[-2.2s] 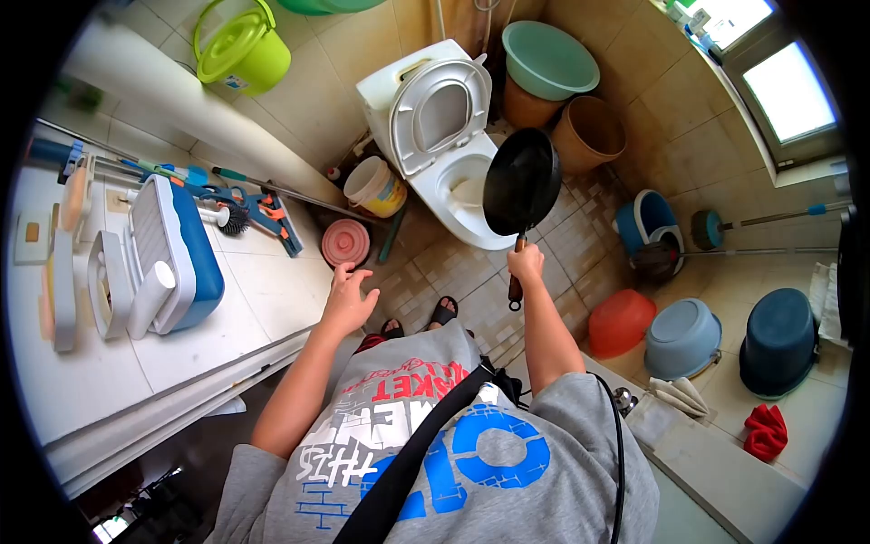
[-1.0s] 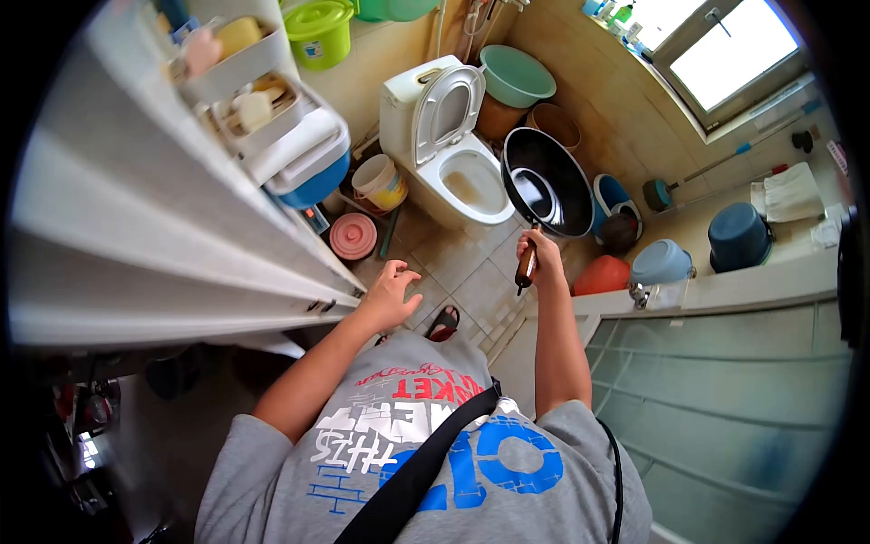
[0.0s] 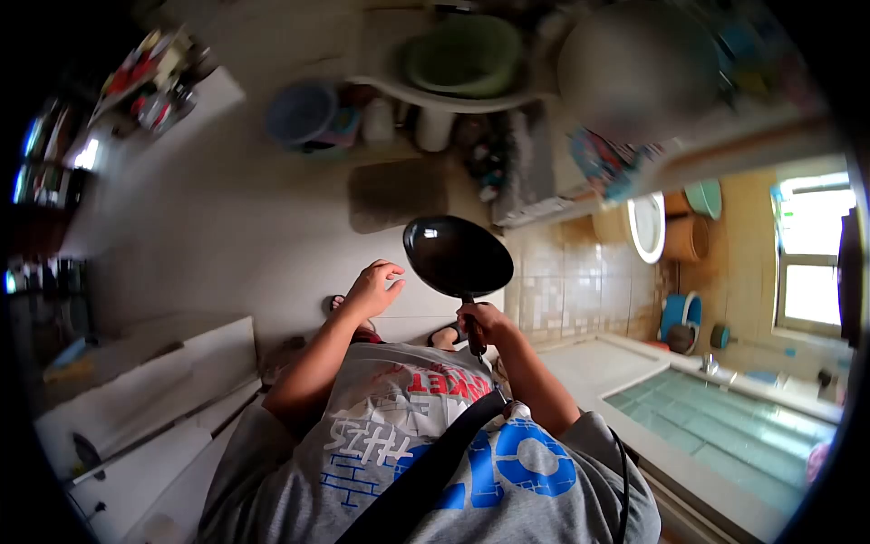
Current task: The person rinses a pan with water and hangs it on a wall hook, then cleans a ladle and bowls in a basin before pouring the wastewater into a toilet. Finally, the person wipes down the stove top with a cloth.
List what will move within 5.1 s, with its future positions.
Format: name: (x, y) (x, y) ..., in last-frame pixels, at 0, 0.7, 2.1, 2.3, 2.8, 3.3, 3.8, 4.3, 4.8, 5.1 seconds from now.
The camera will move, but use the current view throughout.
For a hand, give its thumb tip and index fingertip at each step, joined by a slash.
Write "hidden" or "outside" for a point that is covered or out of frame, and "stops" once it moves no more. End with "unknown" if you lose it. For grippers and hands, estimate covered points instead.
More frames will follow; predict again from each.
black wok with wooden handle: (458, 256) (163, 152) outside outside outside outside outside outside outside outside
left hand: (401, 283)/(400, 273) (163, 240)/(164, 237) (179, 47)/(184, 44) (198, 26)/(201, 25) outside outside outside outside outside outside
right hand: (459, 308)/(461, 315) (193, 199)/(197, 196) (203, 25)/(204, 27) (224, 6)/(224, 7) outside outside outside outside outside outside

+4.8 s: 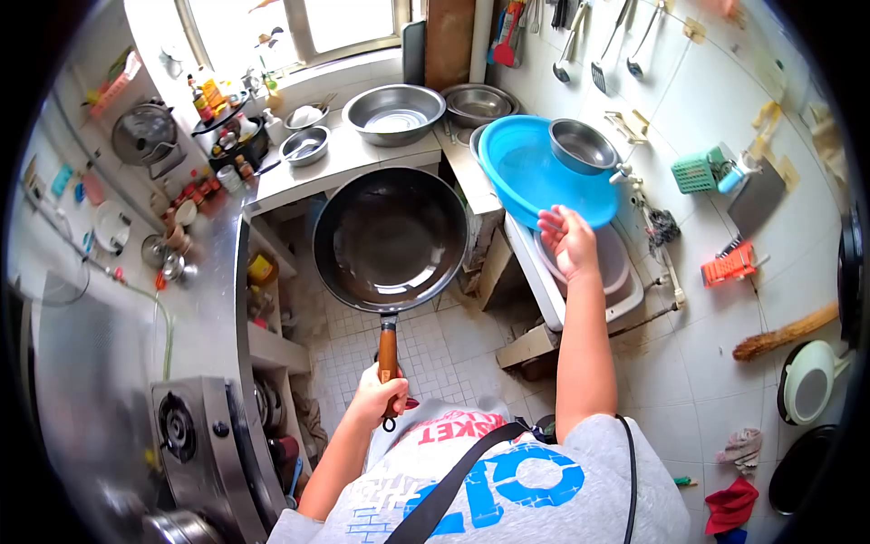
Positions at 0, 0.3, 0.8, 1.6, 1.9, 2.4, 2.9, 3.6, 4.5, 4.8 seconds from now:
black wok with wooden handle: (390, 239) (374, 155) (401, 110) (438, 87) (433, 81) (427, 80) (422, 82) (428, 85) (429, 80) (426, 75)
small stainless steel bowl: (583, 146) (583, 146) (585, 148) (551, 142) (554, 141) (512, 99) (496, 82) (516, 91) (566, 153) (568, 180)
left hand: (407, 383)/(398, 376) (364, 257)/(360, 254) (375, 182)/(372, 182) (391, 140)/(390, 139) (387, 131)/(387, 131) (384, 130)/(384, 130) (383, 133)/(383, 132) (386, 135)/(386, 134) (380, 129)/(381, 128) (365, 126)/(367, 125)
right hand: (564, 208)/(557, 209) (563, 149)/(562, 160) (578, 157)/(575, 163) (560, 144)/(560, 151) (566, 144)/(561, 149) (525, 91)/(521, 96) (500, 72)/(501, 80) (523, 89)/(522, 95) (567, 151)/(562, 161) (559, 165)/(553, 171)

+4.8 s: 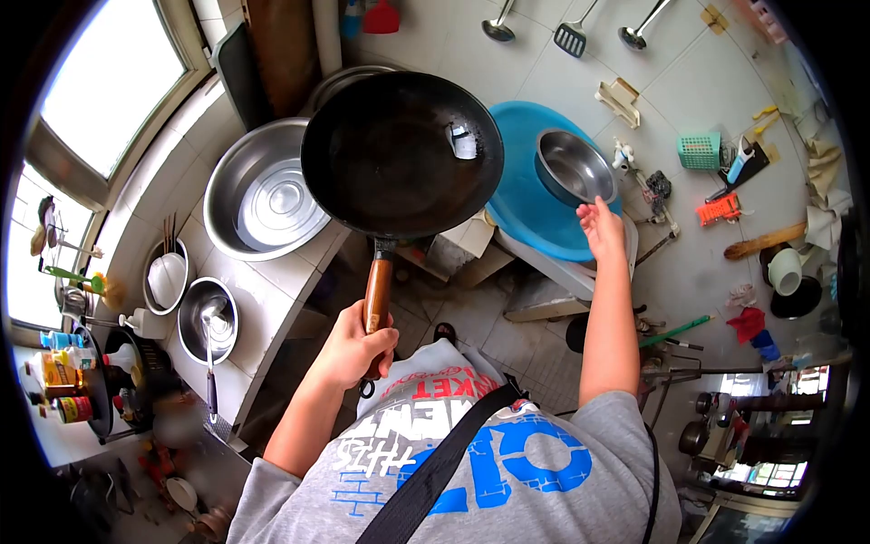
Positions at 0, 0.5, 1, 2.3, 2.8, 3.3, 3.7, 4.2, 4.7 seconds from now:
black wok with wooden handle: (402, 155) (571, 234) (692, 380) (701, 378) (701, 373) (704, 366) (696, 346) (690, 317) (685, 297)
left hand: (396, 334)/(387, 323) (496, 415)/(487, 398) (613, 458)/(613, 453) (653, 395)/(644, 393) (655, 388)/(646, 387) (656, 384)/(645, 384) (652, 371)/(641, 368) (642, 352)/(634, 350) (636, 356)/(626, 355)
right hand: (596, 197)/(590, 204) (542, 353)/(520, 352) (628, 421)/(618, 423) (662, 415)/(660, 416) (663, 415)/(661, 415) (667, 407)/(666, 408) (662, 396)/(661, 397) (660, 376)/(659, 377) (659, 359)/(660, 360)

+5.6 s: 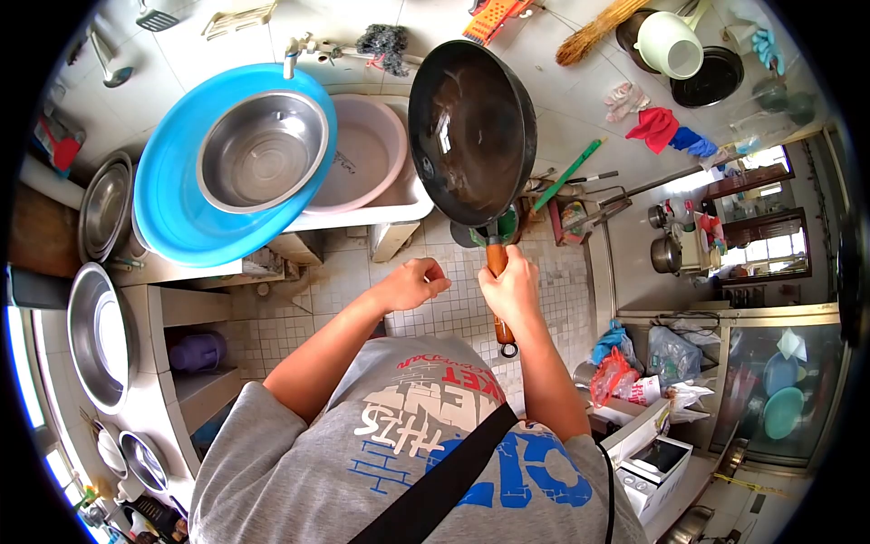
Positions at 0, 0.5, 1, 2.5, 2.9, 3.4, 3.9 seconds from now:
black wok with wooden handle: (472, 133) (468, 124) (494, 115) (572, 167) (568, 135) (548, 68) (537, 41)
left hand: (449, 285)/(437, 286) (455, 287)/(443, 286) (462, 288)/(451, 284) (675, 147)/(667, 126) (680, 76)/(656, 55) (577, 28)/(568, 6) (534, 30)/(525, 6)
right hand: (486, 269)/(502, 261) (501, 268)/(515, 257) (508, 266)/(522, 259) (615, 158)/(616, 162) (617, 87)/(627, 93) outside outside

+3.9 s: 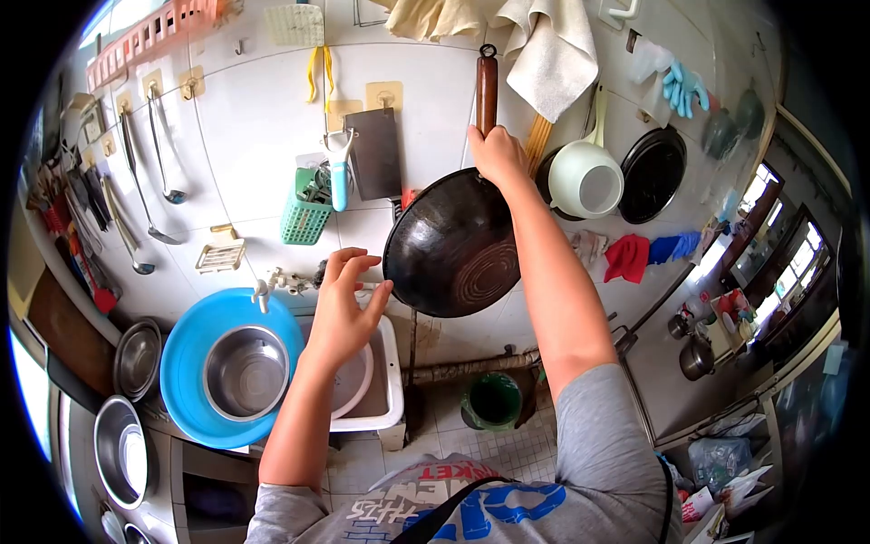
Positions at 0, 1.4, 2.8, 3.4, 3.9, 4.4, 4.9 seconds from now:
black wok with wooden handle: (459, 243) (449, 224) stops
left hand: (386, 285)/(377, 261) (403, 301)/(394, 280) (405, 440)/(388, 431) outside outside unknown
right hand: (473, 128)/(490, 143) (464, 124)/(489, 134) (434, 311)/(427, 309) outside outside (136, 480)/(138, 474) (143, 468)/(147, 471)

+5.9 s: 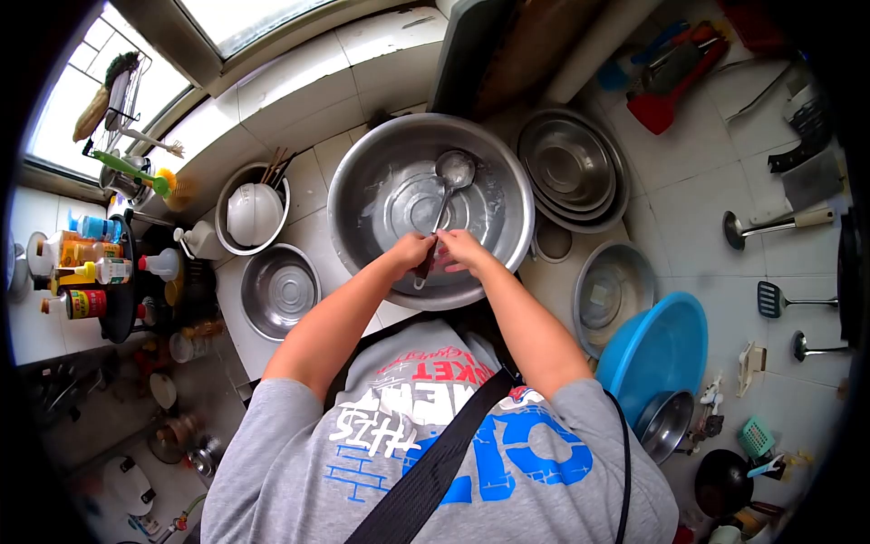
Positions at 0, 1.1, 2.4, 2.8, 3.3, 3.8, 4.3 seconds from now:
steel ladle with purple handle: (442, 214) (436, 214) (473, 185) (474, 192) (464, 204) stops
left hand: (434, 234)/(435, 252) (398, 253)/(396, 248) (404, 234)/(406, 231) (398, 233)/(400, 229) (427, 210)/(437, 212) (402, 217)/(403, 216) (387, 216)/(383, 214)
right hand: (437, 232)/(437, 244) (437, 247)/(446, 239) (533, 225)/(531, 211) (522, 234)/(523, 221) (503, 236)/(507, 229) stops

